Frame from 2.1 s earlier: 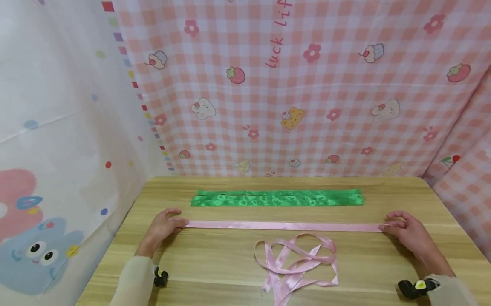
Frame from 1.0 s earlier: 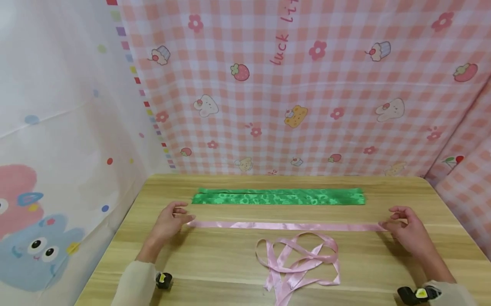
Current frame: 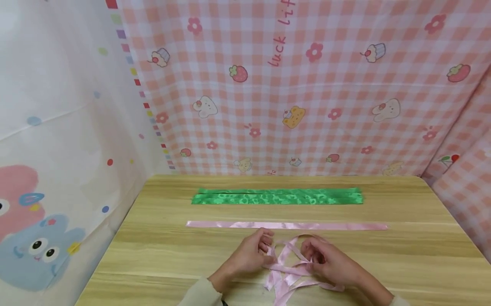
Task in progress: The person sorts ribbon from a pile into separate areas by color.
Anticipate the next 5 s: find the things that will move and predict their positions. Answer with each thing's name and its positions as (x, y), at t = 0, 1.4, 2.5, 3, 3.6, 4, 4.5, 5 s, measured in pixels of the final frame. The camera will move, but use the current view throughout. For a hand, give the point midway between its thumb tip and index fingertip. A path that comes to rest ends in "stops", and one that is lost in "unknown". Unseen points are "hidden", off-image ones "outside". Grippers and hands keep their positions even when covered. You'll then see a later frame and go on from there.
pink satin ribbon: (294, 269) (290, 224) (283, 226) (283, 217) (284, 223) (284, 226) (286, 236) (287, 235)
left hand: (273, 243) (263, 208) (249, 212) (213, 206) (199, 211) (198, 215) (192, 223) (193, 224)
right hand: (300, 256) (304, 223) (302, 217) (345, 211) (366, 218) (371, 223) (382, 232) (385, 230)

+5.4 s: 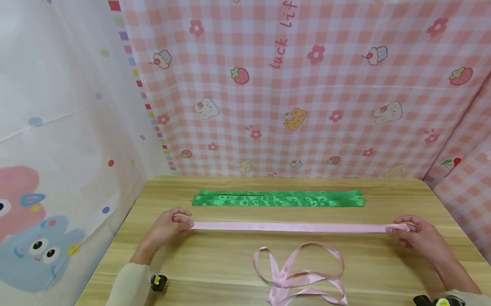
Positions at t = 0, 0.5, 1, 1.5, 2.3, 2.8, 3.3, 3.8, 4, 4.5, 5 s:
pink satin ribbon: (304, 245) (304, 245) (304, 245) (304, 245) (304, 245) (304, 245) (304, 245) (303, 245) (302, 246) (308, 243) (302, 227)
left hand: (193, 217) (190, 223) (190, 223) (189, 223) (183, 216) (210, 212) (260, 234) (285, 257) (288, 256) (298, 238) (268, 214)
right hand: (381, 224) (379, 231) (384, 230) (383, 230) (389, 228) (371, 226) (328, 243) (313, 254) (310, 252) (310, 237) (336, 216)

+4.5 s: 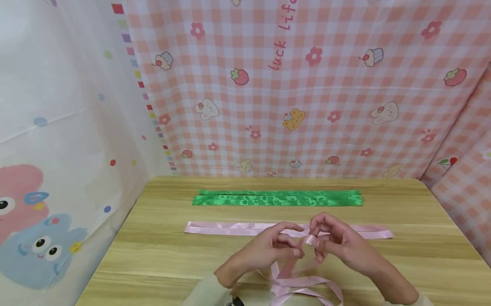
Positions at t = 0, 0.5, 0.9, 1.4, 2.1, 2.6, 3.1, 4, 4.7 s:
pink satin ribbon: (307, 241) (301, 224) (291, 219) (288, 231) (292, 246) (292, 242) (289, 239) (288, 237) (289, 242)
left hand: (297, 235) (268, 211) (228, 201) (198, 208) (199, 223) (199, 224) (195, 225) (191, 226) (190, 229)
right hand: (308, 234) (334, 212) (352, 213) (372, 229) (385, 245) (380, 241) (375, 236) (372, 232) (378, 233)

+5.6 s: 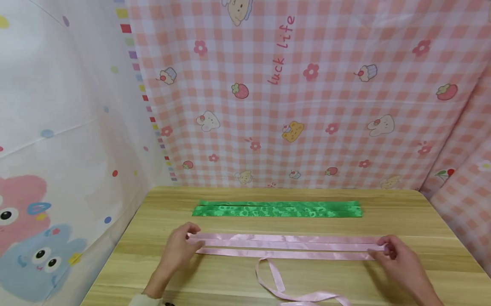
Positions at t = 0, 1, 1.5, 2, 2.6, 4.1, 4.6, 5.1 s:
pink satin ribbon: (307, 297) (297, 298) (296, 293) (294, 282) (294, 279) (288, 240) (292, 243) (292, 268)
left hand: (204, 234) (285, 288) (288, 281) (291, 268) (289, 265) (171, 230) (178, 233) (184, 250)
right hand: (365, 244) (297, 292) (300, 286) (294, 276) (298, 270) (402, 226) (406, 231) (393, 263)

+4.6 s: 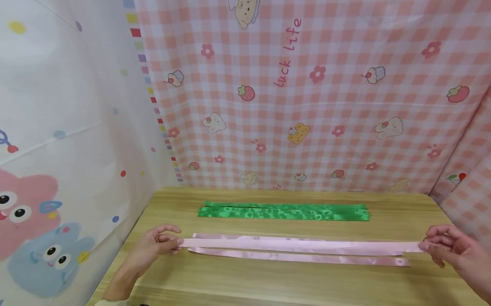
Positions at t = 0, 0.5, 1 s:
pink satin ribbon: (298, 246) (297, 271) hidden
left hand: (184, 234) (190, 250) unknown
right hand: (415, 235) (401, 269) unknown

